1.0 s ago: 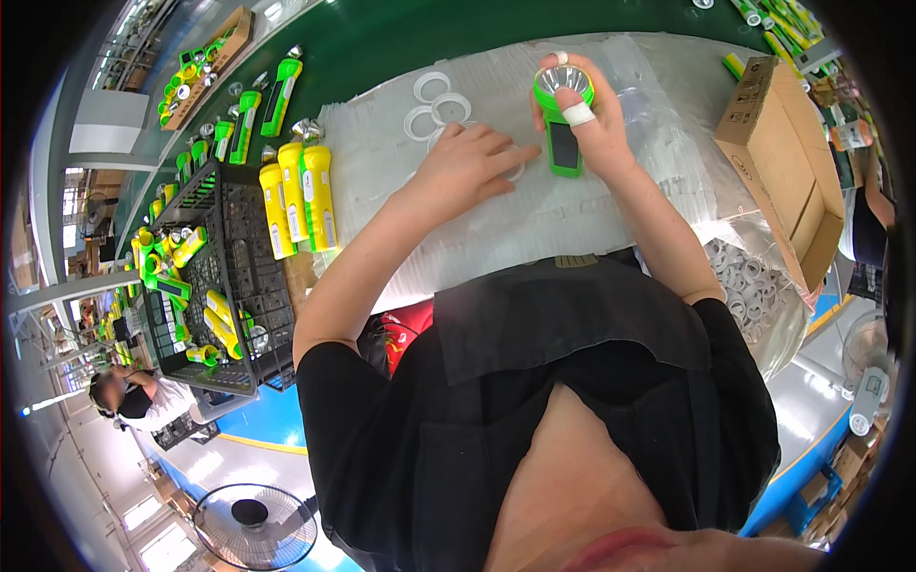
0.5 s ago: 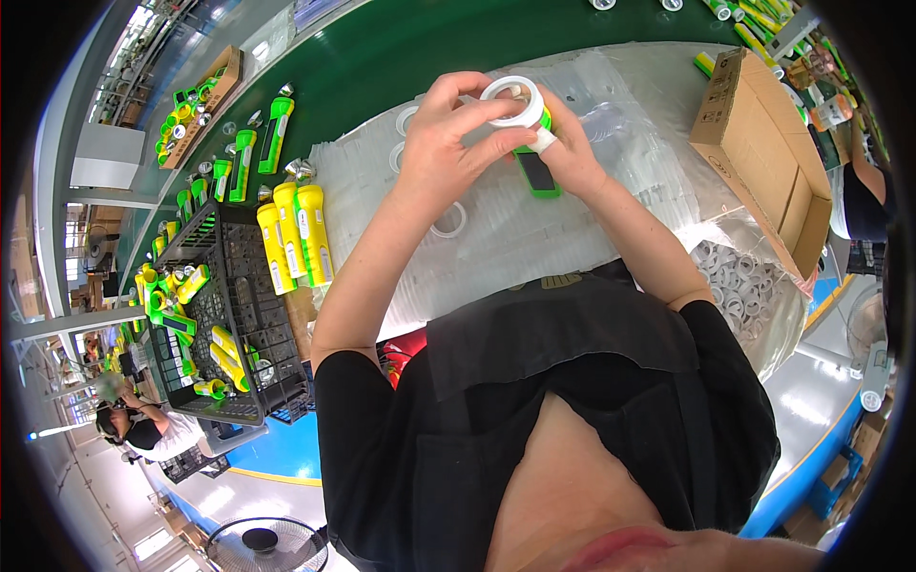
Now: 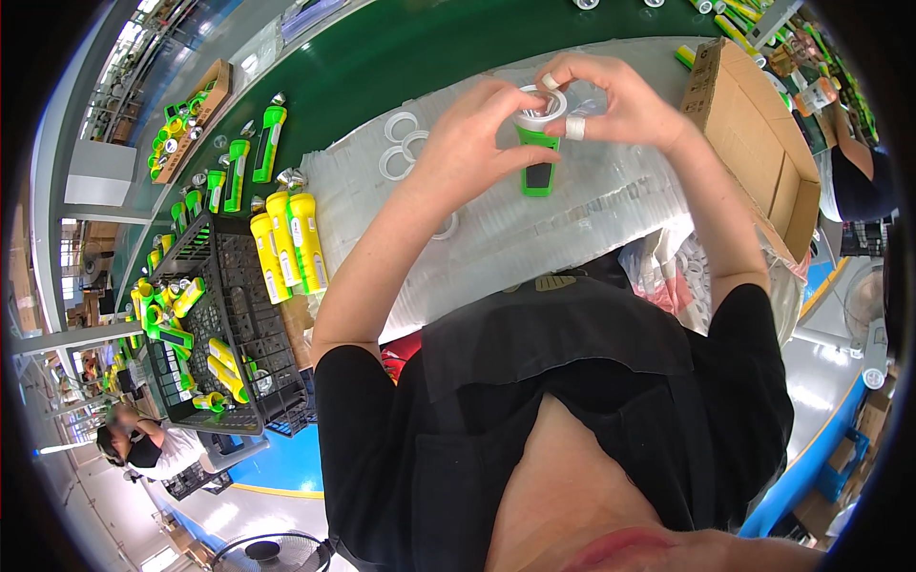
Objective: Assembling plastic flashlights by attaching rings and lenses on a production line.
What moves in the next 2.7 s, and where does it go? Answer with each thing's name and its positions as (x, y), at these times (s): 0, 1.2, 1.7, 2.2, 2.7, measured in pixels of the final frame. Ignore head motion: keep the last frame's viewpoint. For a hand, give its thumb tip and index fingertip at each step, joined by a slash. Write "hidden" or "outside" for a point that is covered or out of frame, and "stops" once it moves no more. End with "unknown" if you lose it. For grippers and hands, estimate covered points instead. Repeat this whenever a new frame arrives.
green and yellow flashlight: (538, 149) (542, 153) (533, 140) (484, 47) outside
white plastic lens ring: (540, 107) (545, 106) (567, 76) (525, 17) outside
green and yellow flashlight: (268, 142) (268, 142) (268, 142) (268, 142) (335, 69)
left hand: (546, 152)/(534, 106) (565, 140)/(550, 105) (548, 156)/(535, 74) (437, 70)/(404, 37) (358, 87)/(325, 59)
right hand: (553, 123)/(535, 80) (540, 114)/(556, 84) (572, 91)/(558, 70) (521, 4)/outside (486, 22)/(482, 13)

